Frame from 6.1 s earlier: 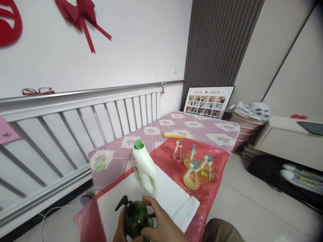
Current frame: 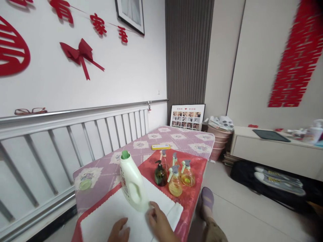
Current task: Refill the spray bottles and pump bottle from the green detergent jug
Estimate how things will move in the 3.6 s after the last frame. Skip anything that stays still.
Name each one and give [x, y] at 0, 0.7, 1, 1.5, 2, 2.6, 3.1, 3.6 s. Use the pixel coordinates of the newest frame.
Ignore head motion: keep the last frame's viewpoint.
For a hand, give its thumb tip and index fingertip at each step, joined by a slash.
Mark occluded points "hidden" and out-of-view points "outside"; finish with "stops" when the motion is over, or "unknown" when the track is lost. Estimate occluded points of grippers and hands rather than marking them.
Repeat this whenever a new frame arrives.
left hand: [126, 223]/[128, 216] [133, 179]/[122, 161] [132, 186]/[124, 166] [140, 235]/[141, 212] [138, 208]/[136, 195] [144, 186]/[143, 185] [144, 190]/[141, 188] [146, 207]/[144, 203]
right hand: [152, 213]/[148, 202] [159, 173]/[163, 156] [160, 176]/[163, 158] [156, 208]/[151, 197] [156, 224]/[151, 212] [155, 227]/[150, 220] [155, 227]/[150, 223] [157, 224]/[152, 219]

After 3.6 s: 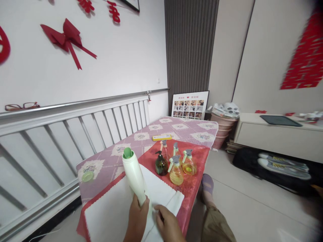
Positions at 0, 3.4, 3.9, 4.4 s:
dark green round bottle: [161, 166] [143, 225] [144, 227] [144, 230]
black pump head with tube: [159, 154] [149, 202] stops
right hand: [158, 212]/[153, 207] [147, 213]/[149, 192] [147, 214]/[149, 192] [143, 217]/[146, 195]

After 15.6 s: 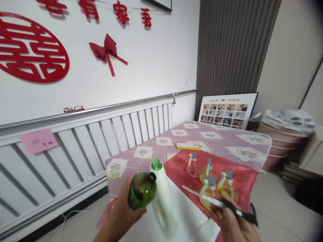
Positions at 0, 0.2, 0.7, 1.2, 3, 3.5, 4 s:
dark green round bottle: [142, 190] [146, 213] [143, 225] [141, 232] [116, 181] stops
black pump head with tube: [231, 208] [213, 187] [149, 192] [140, 206] [114, 171] stops
pale green detergent jug: [163, 200] [163, 200] [163, 200] [163, 200] [163, 200] [161, 189] [171, 156]
left hand: [140, 206]/[135, 173] [147, 235]/[138, 195] outside/[134, 205] outside/[131, 215] [120, 186]/[109, 177] [119, 211]/[116, 201] outside/[117, 232]
right hand: [225, 202]/[218, 192] [208, 187]/[207, 172] [150, 199]/[149, 187] [137, 218]/[140, 206] unknown

